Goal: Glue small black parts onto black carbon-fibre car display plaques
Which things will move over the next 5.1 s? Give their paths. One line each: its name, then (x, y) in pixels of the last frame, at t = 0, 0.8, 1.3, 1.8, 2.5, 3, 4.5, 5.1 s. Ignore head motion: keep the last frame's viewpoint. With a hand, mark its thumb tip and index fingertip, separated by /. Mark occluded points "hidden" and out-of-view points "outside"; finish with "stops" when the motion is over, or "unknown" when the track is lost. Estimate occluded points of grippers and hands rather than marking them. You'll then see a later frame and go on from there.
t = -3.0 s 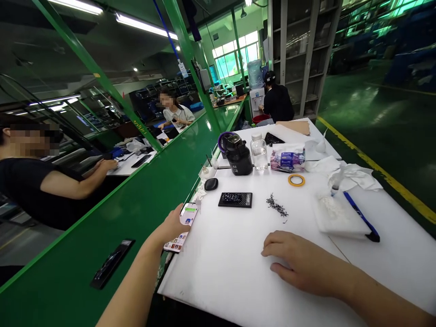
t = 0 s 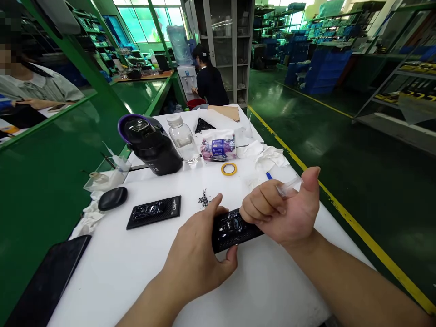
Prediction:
black carbon-fibre car plaque: (235, 229) (235, 231) (235, 231) (229, 227) (228, 244) (228, 245) (207, 247) (207, 247)
clear glue syringe: (287, 188) (288, 191) (289, 192) (252, 206) (261, 172) stops
left hand: (228, 244)/(223, 195) (229, 245)/(224, 197) (230, 246)/(224, 197) (219, 241)/(218, 192) (202, 214)/(201, 219) (219, 217)/(221, 225) (215, 222)/(215, 217) (216, 217)/(216, 229)
right hand: (322, 161)/(288, 209) (310, 166)/(288, 213) (309, 167)/(289, 214) (270, 199)/(257, 222) (256, 186)/(258, 167) (252, 256)/(231, 231) (224, 221)/(223, 226) (226, 222)/(226, 229)

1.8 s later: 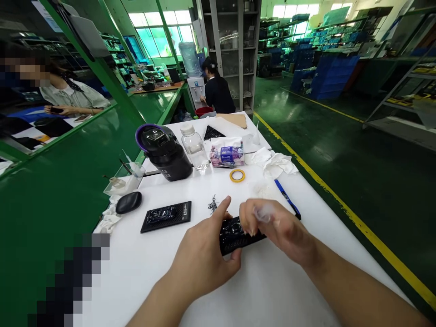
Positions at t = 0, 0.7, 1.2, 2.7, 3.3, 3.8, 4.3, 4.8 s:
black carbon-fibre car plaque: (240, 233) (239, 252) (238, 253) (219, 252) (219, 252) (219, 252) (219, 252) (213, 252)
clear glue syringe: (263, 213) (270, 179) stops
tiny black part: hidden hidden hidden (228, 222) (229, 226) (229, 222) (230, 225) (169, 212)
left hand: (230, 248)/(230, 198) (213, 220)/(211, 225) (229, 224)/(231, 232) (227, 228)/(227, 223) (228, 224)/(227, 235) (219, 227)/(223, 226) (224, 225)/(230, 229) (162, 218)/(164, 214)
right hand: (284, 208)/(270, 229) (267, 193)/(270, 175) (263, 265)/(241, 238) (236, 227)/(235, 233) (238, 228)/(238, 236) (231, 223)/(233, 228) (231, 225)/(234, 232) (237, 273)/(223, 239)

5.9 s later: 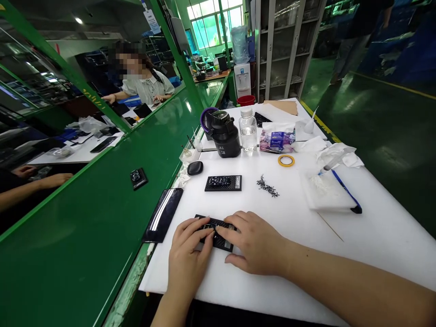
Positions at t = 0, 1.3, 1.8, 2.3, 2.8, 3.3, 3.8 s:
left hand: (209, 233)/(213, 231) (211, 225)/(203, 211) (205, 243)/(213, 235) (207, 241)/(215, 234) (206, 224)/(202, 212) stops
right hand: (226, 263)/(218, 232) (230, 253)/(217, 232) stops

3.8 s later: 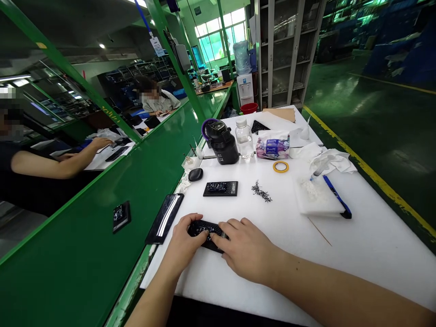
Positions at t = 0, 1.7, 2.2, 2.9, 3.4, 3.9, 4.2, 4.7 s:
black carbon-fibre car plaque: (208, 235) (95, 243) hidden hidden hidden hidden hidden hidden
black carbon-fibre car plaque: (121, 216) (121, 216) (180, 220) (274, 227) (287, 200) (291, 204) stops
clear glue syringe: (316, 173) hidden (343, 138) (338, 146) (351, 141) (353, 175) (341, 179) (341, 177)
left hand: (204, 229)/(200, 216) (99, 247)/(109, 223) unknown

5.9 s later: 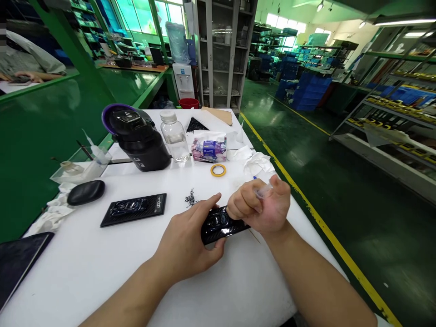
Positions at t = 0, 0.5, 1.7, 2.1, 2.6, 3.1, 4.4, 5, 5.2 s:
black carbon-fibre car plaque: (223, 223) (209, 224) (206, 232) (185, 236) (197, 238) stops
clear glue syringe: (263, 191) (268, 160) (251, 175) stops
tiny black part: hidden hidden hidden (194, 196) (201, 199) (207, 206) stops
left hand: (218, 234)/(221, 196) (201, 236)/(215, 201) (207, 208)/(211, 215) (194, 193)/(195, 197) (196, 201)/(198, 199) (198, 207)/(205, 206) (205, 207)/(201, 220) (198, 207)/(201, 210) (198, 207)/(202, 211)
right hand: (275, 173)/(261, 212) (267, 152)/(260, 165) (226, 244)/(225, 224) (206, 250)/(209, 234) (211, 207)/(204, 205) (211, 209)/(208, 214) (209, 214)/(206, 219) (209, 207)/(207, 211) (209, 207)/(207, 211)

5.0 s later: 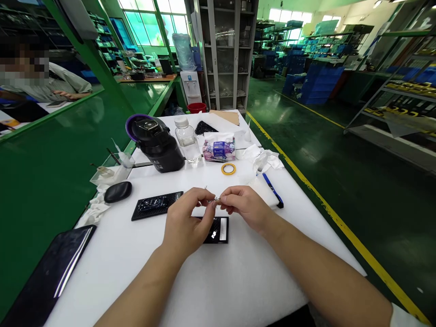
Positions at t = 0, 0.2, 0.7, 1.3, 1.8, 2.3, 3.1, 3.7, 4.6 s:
black carbon-fibre car plaque: (157, 205) (157, 205) (157, 205) (157, 205) (157, 205) (150, 221) outside outside outside
tiny black part: (217, 201) (218, 201) (217, 201) (218, 204) (105, 262) outside outside hidden hidden
left hand: (212, 201)/(214, 203) (211, 200)/(215, 204) (211, 201)/(214, 199) (214, 205)/(217, 207) (91, 277)/(99, 272) outside outside outside outside/(92, 318)
right hand: (221, 200)/(220, 204) (221, 200)/(220, 204) (222, 200)/(221, 205) (222, 204)/(222, 209) (208, 215)/(207, 216) (165, 233)/(157, 215) outside outside outside

